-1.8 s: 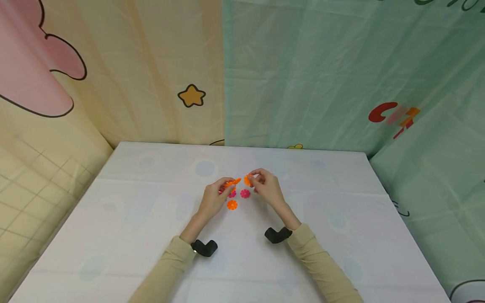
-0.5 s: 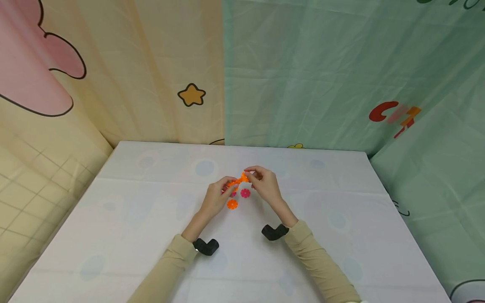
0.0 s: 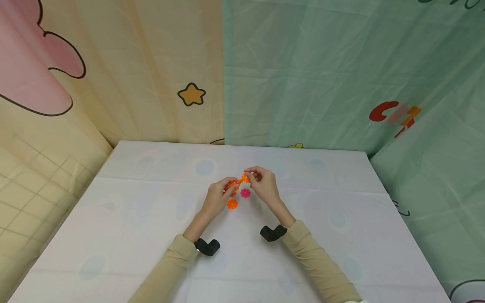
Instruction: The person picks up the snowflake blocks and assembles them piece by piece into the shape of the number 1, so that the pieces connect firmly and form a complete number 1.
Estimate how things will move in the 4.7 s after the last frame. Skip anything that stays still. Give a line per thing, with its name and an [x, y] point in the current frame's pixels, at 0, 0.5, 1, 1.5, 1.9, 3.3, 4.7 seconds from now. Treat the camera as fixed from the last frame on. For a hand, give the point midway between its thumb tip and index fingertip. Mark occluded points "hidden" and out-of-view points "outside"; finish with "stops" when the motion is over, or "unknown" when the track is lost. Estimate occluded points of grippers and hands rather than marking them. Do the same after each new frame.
orange snowflake block: [246, 178] [245, 180] [244, 182] [243, 181] [242, 183] [235, 180] [237, 180]
pink snowflake block: [246, 193] [246, 193] [246, 193] [246, 193] [246, 193] [245, 193] [245, 175]
right hand: [243, 174] [242, 176] [241, 177] [241, 176] [240, 177] [243, 193] [243, 172]

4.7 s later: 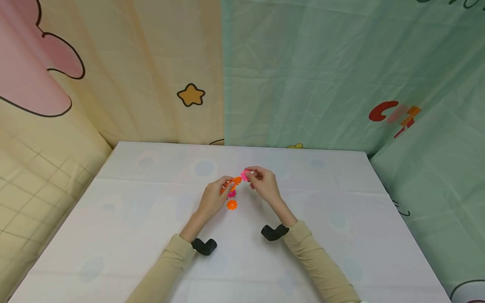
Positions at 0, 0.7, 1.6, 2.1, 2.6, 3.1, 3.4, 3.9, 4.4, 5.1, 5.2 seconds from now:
orange snowflake block: [237, 180] [239, 180] [240, 180] [240, 181] [238, 181] [235, 181] [234, 181] [226, 176] [223, 175] stops
pink snowflake block: [245, 175] [245, 175] [246, 175] [245, 177] [245, 176] [242, 178] [241, 176] [231, 171] [229, 169] stops
left hand: [233, 183] [235, 183] [237, 182] [236, 184] [238, 183] [239, 181] [237, 180] [229, 176] [227, 174] stops
right hand: [243, 172] [243, 173] [244, 172] [245, 173] [245, 172] [242, 172] [241, 172] [241, 177] [233, 188] [230, 193] [230, 193]

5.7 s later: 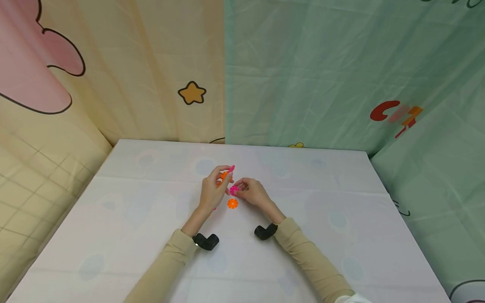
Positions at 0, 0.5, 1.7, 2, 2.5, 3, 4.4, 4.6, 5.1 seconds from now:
orange and pink snowflake block chain: [220, 185] [221, 185] [227, 186] [227, 186] [228, 186] [226, 191] [217, 199] [216, 200] [216, 203]
magenta snowflake block: [234, 190] [242, 175] [240, 166] [240, 166] [241, 168] [241, 166] [233, 163] stops
right hand: [233, 190] [241, 176] [239, 162] [239, 163] [239, 164] [240, 162] [242, 162] [241, 169] [233, 197]

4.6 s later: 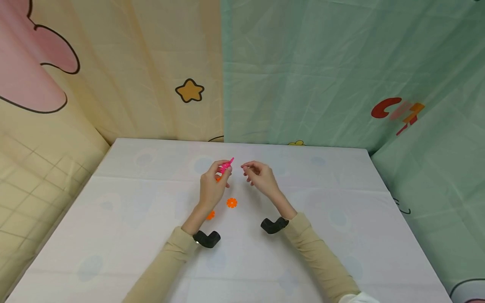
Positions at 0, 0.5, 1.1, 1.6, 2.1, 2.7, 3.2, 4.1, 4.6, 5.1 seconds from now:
orange and pink snowflake block chain: [215, 200] [215, 203] [213, 204] [213, 204] [213, 205] [214, 205] [215, 207] [219, 209] [221, 207] [237, 201]
orange snowflake block: [219, 178] hidden hidden hidden hidden hidden hidden hidden hidden [247, 176]
pink snowflake block: [224, 168] [224, 168] [226, 169] [226, 168] [227, 169] [228, 171] [233, 174] [238, 175] [239, 175] [251, 170]
magenta snowflake block: [230, 162] [231, 161] [234, 164] [234, 162] [233, 164] [236, 164] [239, 167] [243, 168] [244, 167] [254, 162]
orange snowflake block: [232, 203] [232, 203] [232, 203] [233, 203] [239, 195] [249, 166] [247, 161] [247, 162] [248, 161] [257, 155]
left hand: [229, 165] [229, 166] [231, 167] [231, 165] [231, 168] [233, 168] [237, 172] [241, 173] [242, 170] [241, 187]
right hand: [240, 168] [232, 196] [231, 203] [231, 205] [238, 195] [247, 163] [246, 158] [245, 160] [247, 158] [256, 153]

